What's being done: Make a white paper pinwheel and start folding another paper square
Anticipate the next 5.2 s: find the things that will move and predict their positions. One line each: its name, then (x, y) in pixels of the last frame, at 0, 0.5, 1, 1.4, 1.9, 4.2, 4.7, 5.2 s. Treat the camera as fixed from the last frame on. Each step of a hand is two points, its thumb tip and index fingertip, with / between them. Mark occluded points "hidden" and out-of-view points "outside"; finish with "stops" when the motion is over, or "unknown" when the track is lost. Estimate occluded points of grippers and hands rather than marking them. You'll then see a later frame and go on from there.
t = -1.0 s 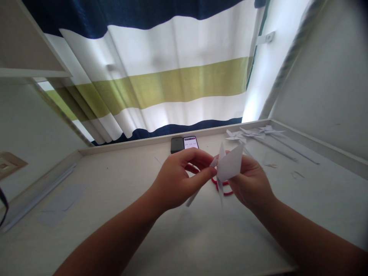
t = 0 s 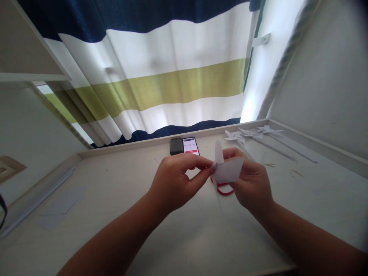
white paper pinwheel on a stick: (223, 168) (215, 165) (179, 144) (166, 148) (175, 152) (154, 130) (158, 133) (162, 139)
left hand: (212, 171)/(215, 168) (209, 169)/(209, 166) (175, 152)/(176, 147) (161, 145)/(166, 145) (169, 148)/(174, 149) (149, 127)/(153, 131) (155, 133)/(152, 135) (162, 142)/(160, 137)
right hand: (216, 172)/(217, 169) (214, 169)/(213, 165) (184, 149)/(182, 147) (188, 151)/(183, 137) (185, 176)/(181, 129) unknown

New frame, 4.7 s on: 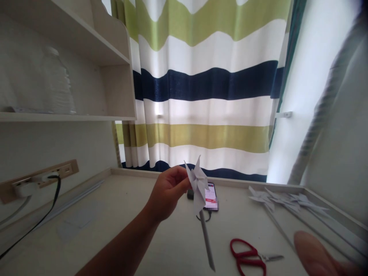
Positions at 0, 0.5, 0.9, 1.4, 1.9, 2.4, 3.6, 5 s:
white paper pinwheel on a stick: (198, 182) (203, 190) (210, 197) (210, 198) (202, 191) (199, 186) (189, 213) (196, 223)
left hand: (197, 182)/(193, 183) (203, 193)/(201, 188) (210, 199)/(208, 195) (209, 202)/(208, 196) (201, 196)/(198, 188) (197, 193)/(195, 183) (189, 220)/(188, 211) (196, 225)/(195, 221)

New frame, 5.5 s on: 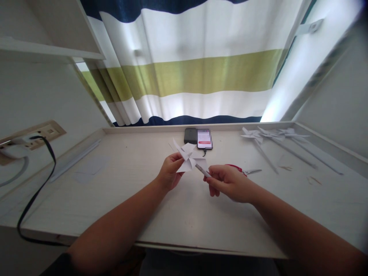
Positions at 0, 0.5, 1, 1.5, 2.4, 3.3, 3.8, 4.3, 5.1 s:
white paper pinwheel on a stick: (189, 158) (188, 159) (189, 159) (186, 156) (184, 156) (183, 157) (182, 154) (181, 152) (236, 120)
left hand: (190, 159)/(190, 156) (189, 163)/(187, 159) (189, 166)/(186, 159) (187, 161)/(184, 155) stops
right hand: (205, 181)/(207, 186) (204, 187)/(207, 188) (206, 183)/(209, 186) (206, 175)/(209, 185) (206, 174)/(211, 184) (208, 178)/(208, 181) (214, 181)/(205, 177) (211, 186)/(209, 181) (243, 147)/(245, 148)

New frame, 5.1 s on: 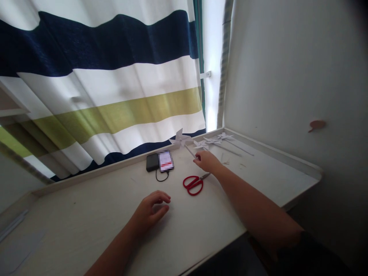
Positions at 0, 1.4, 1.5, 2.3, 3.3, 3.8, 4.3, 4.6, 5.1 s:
white paper pinwheel on a stick: (182, 141) (226, 136) (227, 133) (227, 137) hidden hidden hidden hidden hidden
white paper square: (12, 260) (12, 260) (12, 260) (12, 260) (12, 260) (24, 259) (21, 255) (15, 253) (116, 230)
right hand: (194, 161)/(196, 160) (235, 143)/(237, 140) (235, 144)/(237, 141) (234, 143)/(241, 143) (146, 228)/(153, 228) (121, 234)/(130, 232) (124, 226)/(128, 225) (137, 198)/(141, 194) (129, 225)/(123, 225)

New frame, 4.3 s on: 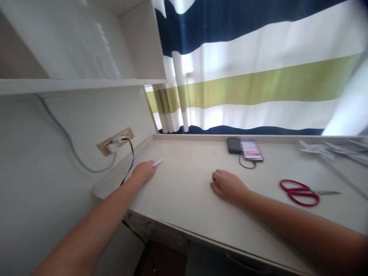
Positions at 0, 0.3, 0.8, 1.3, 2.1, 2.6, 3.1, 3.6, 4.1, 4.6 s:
white paper square: (157, 163) (156, 160) (210, 182) (209, 186) (208, 185) (208, 184) (210, 177) (276, 176) (279, 177) (277, 181)
left hand: (158, 167)/(156, 166) (156, 163)/(156, 160) (209, 190)/(206, 175) (156, 156)/(146, 156) unknown
right hand: (217, 182)/(219, 183) (226, 168)/(227, 166) (216, 184)/(210, 181) (222, 188)/(210, 182) (221, 185)/(210, 182) (222, 186)/(209, 183) (226, 181)/(215, 177) (306, 181)/(286, 169) (294, 175)/(285, 163) (293, 181)/(285, 168)

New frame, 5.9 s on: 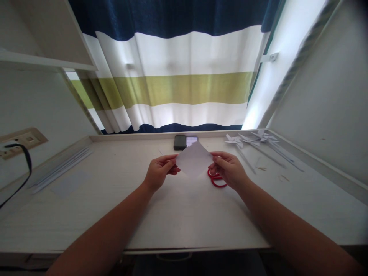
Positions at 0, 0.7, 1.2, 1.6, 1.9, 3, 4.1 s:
white paper square: (194, 160) (190, 192) (192, 185) (189, 175) (188, 175) (191, 177) (197, 185)
left hand: (177, 160)/(178, 156) (182, 167)/(194, 180) (194, 184)/(197, 180) (191, 173)/(191, 168) (191, 171)/(190, 165) (191, 178)/(197, 184) (196, 196)/(201, 195)
right hand: (213, 158)/(210, 154) (206, 172)/(201, 173) (203, 167)/(198, 166) (198, 175)/(203, 187) (199, 174)/(201, 186) (200, 180)/(205, 188) (199, 175)/(204, 181)

